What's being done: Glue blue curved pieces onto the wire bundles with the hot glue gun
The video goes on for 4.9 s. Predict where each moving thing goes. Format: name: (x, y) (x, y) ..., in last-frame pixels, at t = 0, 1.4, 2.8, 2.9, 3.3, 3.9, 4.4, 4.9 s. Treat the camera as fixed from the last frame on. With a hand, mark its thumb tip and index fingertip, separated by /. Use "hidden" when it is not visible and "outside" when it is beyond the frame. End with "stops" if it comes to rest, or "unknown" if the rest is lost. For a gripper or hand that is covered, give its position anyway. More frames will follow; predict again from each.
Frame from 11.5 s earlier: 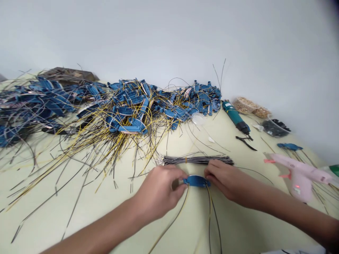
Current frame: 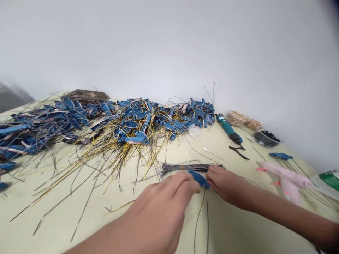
blue curved piece with wires: (198, 179) (200, 185) stops

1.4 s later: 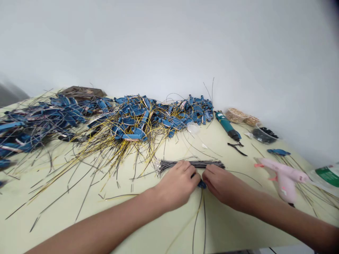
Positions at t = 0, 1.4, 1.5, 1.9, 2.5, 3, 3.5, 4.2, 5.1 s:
blue curved piece with wires: (198, 181) (198, 184) (198, 184) (199, 184) (199, 185) (199, 184) (199, 183) (199, 182) (207, 181)
left hand: (190, 183)/(195, 182) (189, 184)/(193, 185) (189, 184)/(193, 185) (189, 184)/(193, 185) (189, 185)/(193, 185) (189, 184)/(193, 185) (190, 185)/(194, 183) (192, 183)/(197, 180) (196, 182)/(209, 175)
right hand: (203, 183)/(207, 184) (205, 183)/(208, 186) (205, 183)/(208, 186) (205, 183)/(207, 185) (205, 182)/(208, 186) (206, 182)/(208, 186) (206, 182)/(208, 186) (215, 178)/(210, 177) (212, 198)/(208, 206)

